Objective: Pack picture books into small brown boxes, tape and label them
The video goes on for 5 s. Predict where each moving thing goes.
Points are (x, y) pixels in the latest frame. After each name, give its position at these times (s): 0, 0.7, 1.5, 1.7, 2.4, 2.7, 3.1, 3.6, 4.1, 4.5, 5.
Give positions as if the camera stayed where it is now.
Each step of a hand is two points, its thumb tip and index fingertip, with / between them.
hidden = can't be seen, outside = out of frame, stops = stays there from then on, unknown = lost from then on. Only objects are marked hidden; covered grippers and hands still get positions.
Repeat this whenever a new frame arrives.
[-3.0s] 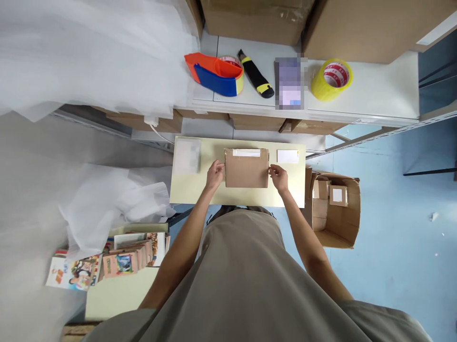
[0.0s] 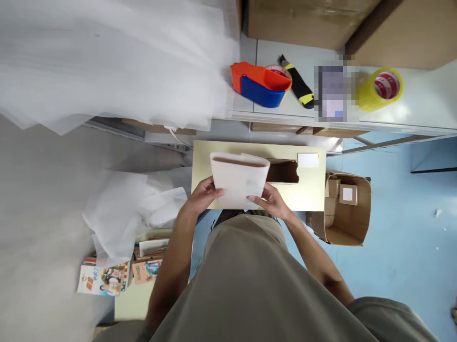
small brown cardboard box: (280, 171) (280, 171) (273, 175) (272, 171) (273, 171) (272, 173) (271, 175) (266, 177) stops
picture book wrapped in white foam: (239, 180) (283, 183) (292, 166) (285, 174) (280, 178) (278, 178) (275, 180) (265, 181) (265, 181) hidden hidden
left hand: (225, 192)/(226, 181) (278, 194)/(267, 176) (284, 174)/(282, 168) (274, 179)/(277, 172) (272, 183)/(276, 177) (271, 182)/(276, 175) (265, 183)/(267, 173) (251, 181)/(253, 181) (256, 186)/(251, 173) (252, 176)/(246, 160) (249, 177)/(248, 172)
right hand: (249, 198)/(246, 187) (297, 196)/(287, 181) (297, 178)/(290, 174) (294, 181)/(291, 175) (294, 183)/(292, 176) (293, 185)/(290, 176) (292, 187)/(290, 178) (287, 186)/(285, 176) (276, 191)/(280, 176) (284, 177)/(283, 170) (285, 177)/(281, 174)

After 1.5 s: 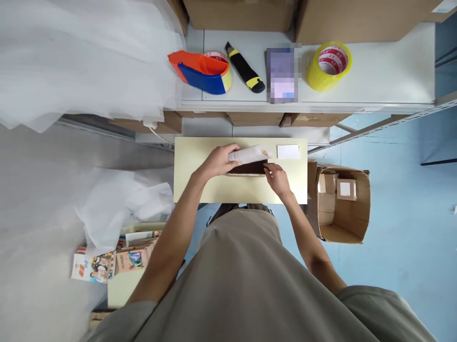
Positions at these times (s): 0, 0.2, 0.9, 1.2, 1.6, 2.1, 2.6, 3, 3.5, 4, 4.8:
small brown cardboard box: (246, 168) (246, 164) (246, 164) (246, 165) (245, 168) (239, 170) stops
picture book wrapped in white foam: (248, 155) (249, 164) (252, 170) (251, 170) (248, 173) (239, 174) (239, 174) hidden hidden hidden hidden
left hand: (241, 163)/(240, 157) (238, 169)/(242, 163) (244, 175)/(249, 170) (243, 175)/(250, 168) (238, 176)/(241, 166) (221, 174)/(226, 174) (225, 178)/(220, 166) (223, 169)/(217, 154) (220, 170)/(220, 165) (217, 172)/(217, 169) (217, 171)/(217, 168)
right hand: (266, 169)/(260, 165) (265, 173)/(263, 167) (264, 174)/(263, 168) (263, 176)/(262, 168) (263, 179)/(262, 170) (258, 178)/(257, 168) (245, 183)/(250, 168) (257, 170)/(256, 163) (256, 169)/(254, 166) stops

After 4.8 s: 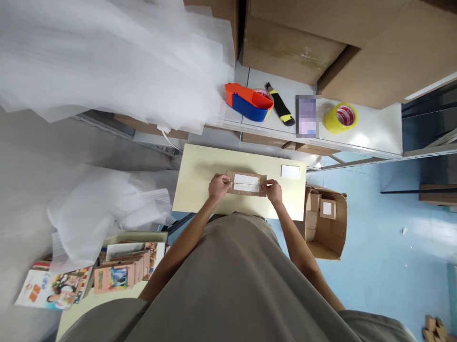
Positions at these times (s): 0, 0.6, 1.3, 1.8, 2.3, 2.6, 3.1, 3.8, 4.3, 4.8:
orange and blue tape dispenser: (250, 102) (250, 102) (249, 103) (233, 170) (220, 192) (199, 198) (202, 199) (221, 207) (228, 196) (230, 194)
small brown cardboard box: (247, 183) (245, 189) (217, 183) (217, 183) (217, 183) (217, 183) (217, 183) (217, 183) (217, 183) (226, 183)
left hand: (230, 183)/(230, 180) (230, 181)/(229, 176) (234, 142)/(237, 136) (228, 193)/(225, 192) (201, 203)/(200, 194) (183, 203)/(180, 189) (184, 203)/(187, 190) (209, 193)/(216, 199) (219, 180)/(222, 185) (230, 183)/(227, 179)
right hand: (265, 185)/(264, 185) (263, 179)/(262, 179) (249, 115)/(252, 107) (230, 186)/(235, 179) (211, 206)/(222, 195) (206, 211)/(217, 195) (207, 212)/(222, 190) (217, 210)/(232, 213) (226, 200)/(242, 206) (226, 196)/(243, 201)

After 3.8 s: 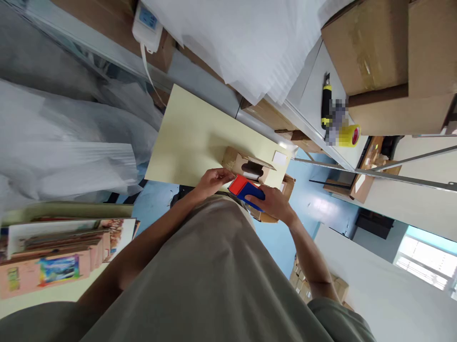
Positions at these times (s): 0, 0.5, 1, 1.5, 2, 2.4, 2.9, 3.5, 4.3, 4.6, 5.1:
orange and blue tape dispenser: (248, 192) (259, 183) (258, 180) (253, 180) (265, 182) (265, 178) (260, 174) (292, 183) (273, 175) (273, 179) (302, 153)
small brown cardboard box: (246, 166) (246, 166) (241, 164) (248, 169) (253, 171) (257, 174) (259, 171) (258, 169) (256, 168) (256, 169) (290, 188)
left hand: (238, 176)/(233, 180) (227, 157)/(224, 161) (230, 159)/(224, 153) (248, 173)/(251, 162) (244, 168)/(245, 164) (239, 176)/(245, 164) (244, 163)/(236, 161) (243, 162)/(235, 159) (243, 162)/(237, 159) (243, 163)/(237, 160) (307, 171)/(309, 160)
right hand: (244, 195)/(255, 198) (256, 187)/(269, 194) (255, 182)/(267, 189) (250, 186)/(264, 187) (262, 184)/(274, 189) (264, 180)/(271, 179) (264, 177)/(267, 172) (295, 187)/(298, 189) (276, 179)/(277, 179) (273, 182)/(274, 183) (304, 168)/(306, 162)

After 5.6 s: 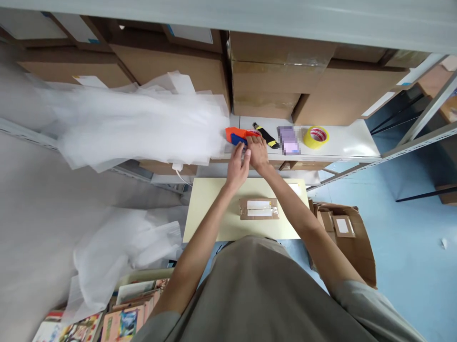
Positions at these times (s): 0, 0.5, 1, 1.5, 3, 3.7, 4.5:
orange and blue tape dispenser: (242, 137) (243, 137) (243, 137) (243, 137) (247, 225) (284, 256) (285, 276)
small brown cardboard box: (258, 208) (260, 206) (259, 202) (241, 200) (232, 219) stops
left hand: (248, 150)/(247, 141) (248, 208)/(245, 209) (247, 203)/(245, 209) (226, 197)/(227, 201) (234, 227)/(235, 220) (277, 251)/(274, 253) (262, 275)/(261, 275)
right hand: (247, 143)/(244, 136) (268, 205)/(279, 199) (271, 201)/(278, 196) (256, 200)/(258, 195) (243, 234)/(249, 227) (287, 267)/(285, 254) (286, 286)/(290, 276)

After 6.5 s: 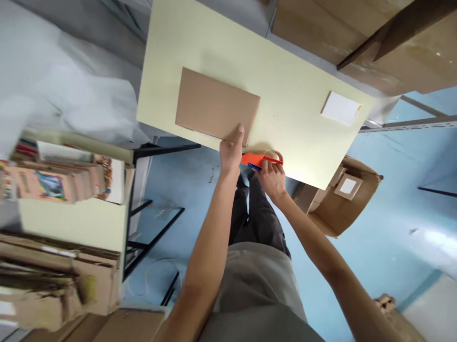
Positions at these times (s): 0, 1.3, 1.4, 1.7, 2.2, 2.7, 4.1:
orange and blue tape dispenser: (261, 161) (280, 128) (276, 130) (239, 140) (227, 143) (248, 144) (284, 144)
small brown cardboard box: (217, 107) (225, 112) (223, 110) (210, 104) (207, 87) (203, 88) (236, 113)
left hand: (240, 125)/(239, 127) (234, 143)/(226, 134) (228, 142)/(217, 122) (221, 97)/(189, 73) (242, 98)/(220, 54) (239, 120)/(238, 77) (251, 157)/(265, 146)
right hand: (255, 167)/(262, 161) (288, 133)/(281, 123) (284, 137)/(277, 127) (245, 145)/(238, 136) (233, 152)/(232, 145) (252, 152)/(254, 141) (283, 154)/(288, 145)

